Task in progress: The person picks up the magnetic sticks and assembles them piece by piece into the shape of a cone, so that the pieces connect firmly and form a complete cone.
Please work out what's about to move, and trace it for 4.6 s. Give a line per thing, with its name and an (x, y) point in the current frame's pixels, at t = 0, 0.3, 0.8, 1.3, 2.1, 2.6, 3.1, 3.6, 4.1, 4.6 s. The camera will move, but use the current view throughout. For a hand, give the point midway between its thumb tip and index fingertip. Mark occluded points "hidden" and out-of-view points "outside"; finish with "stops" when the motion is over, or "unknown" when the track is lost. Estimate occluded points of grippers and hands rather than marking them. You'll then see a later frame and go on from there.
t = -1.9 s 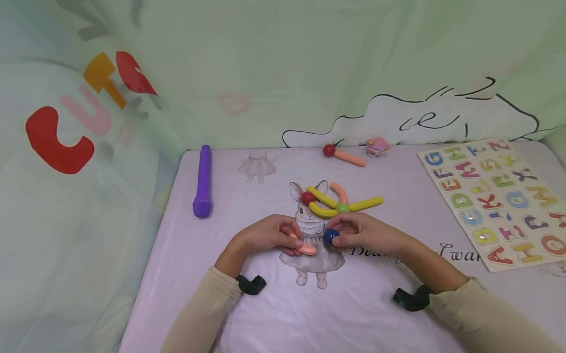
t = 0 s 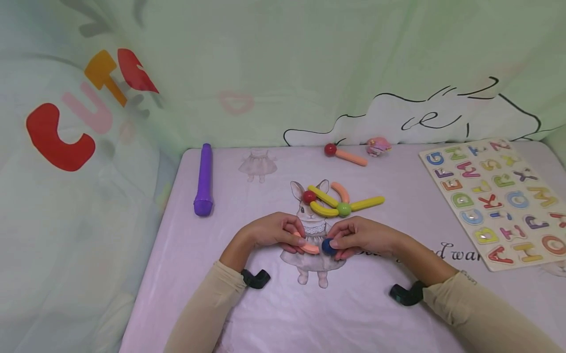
curved yellow magnetic stick: (323, 211) (323, 211) (323, 211) (323, 211) (323, 211) (323, 211) (323, 211) (323, 211) (324, 211) (323, 199)
red magnetic ball: (309, 197) (309, 197) (309, 197) (309, 197) (309, 197) (309, 197) (309, 197) (309, 197) (310, 196) (313, 183)
straight yellow magnetic stick: (324, 196) (324, 196) (324, 196) (324, 196) (324, 196) (324, 196) (324, 196) (324, 196) (325, 195) (329, 183)
right hand: (341, 242) (340, 243) (340, 243) (339, 243) (340, 246) (341, 240) (358, 190) (353, 192) (354, 191) (353, 183)

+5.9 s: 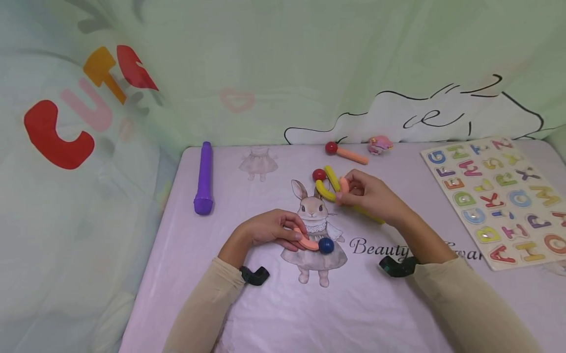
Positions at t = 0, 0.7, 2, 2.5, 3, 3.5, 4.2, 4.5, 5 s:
curved peach magnetic stick: (344, 189) (339, 213) (337, 226) (339, 234) (339, 242) stops
right hand: (351, 194) (346, 210) (344, 222) (346, 227) (350, 233) (350, 234) (350, 233) (350, 230) (356, 215)

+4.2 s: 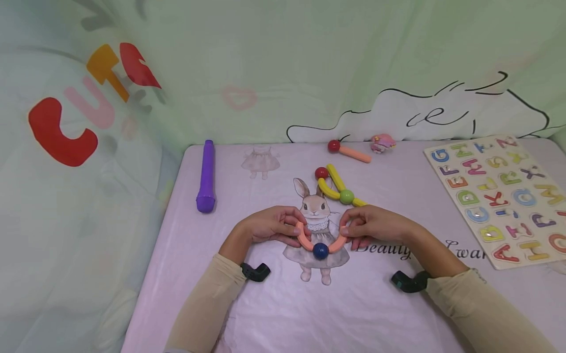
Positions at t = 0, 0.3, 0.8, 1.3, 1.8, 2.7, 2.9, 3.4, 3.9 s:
green magnetic ball: (347, 197) (347, 197) (347, 197) (347, 197) (346, 196) (346, 195) (349, 196) (352, 198) (359, 197)
curved yellow magnetic stick: (326, 191) (326, 191) (326, 191) (326, 191) (326, 191) (327, 193) (328, 192) (331, 202) (336, 198)
red magnetic ball: (321, 174) (321, 174) (321, 174) (321, 174) (321, 174) (319, 175) (322, 175) (320, 187) (326, 183)
right hand: (352, 231) (353, 229) (358, 213) (361, 192) (357, 196) (354, 195) (354, 197) (357, 198) (362, 197)

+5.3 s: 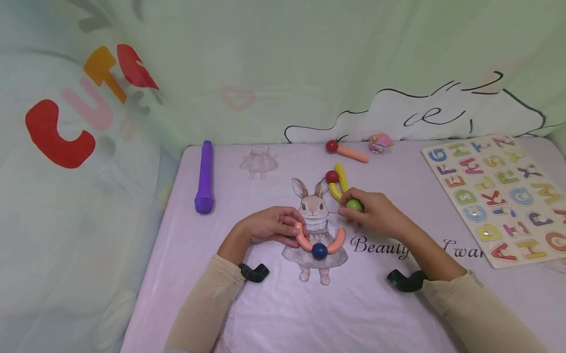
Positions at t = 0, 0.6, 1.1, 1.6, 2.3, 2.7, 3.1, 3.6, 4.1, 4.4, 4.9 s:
curved peach magnetic stick: (301, 239) (299, 226) stops
blue magnetic ball: (318, 251) (313, 247) (312, 245) (311, 246) (309, 247) stops
curved peach magnetic stick: (339, 242) (335, 245) (334, 247) (334, 249) (333, 252) (329, 255) stops
green magnetic ball: (355, 206) (353, 217) (351, 221) (348, 219) (342, 216) (331, 215) (323, 216) (320, 211) stops
right hand: (352, 210) (350, 223) (348, 226) (348, 226) (342, 220) (336, 218) (330, 217) (328, 211) stops

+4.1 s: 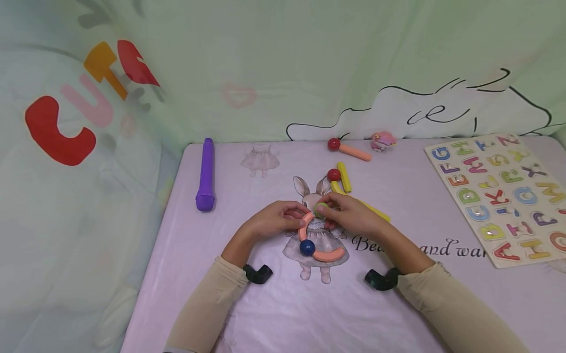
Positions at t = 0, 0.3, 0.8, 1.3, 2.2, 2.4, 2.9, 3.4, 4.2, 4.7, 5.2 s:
right hand: (330, 208) (329, 207) (328, 207) (328, 208) (329, 208) (331, 207) (353, 188) (353, 192) stops

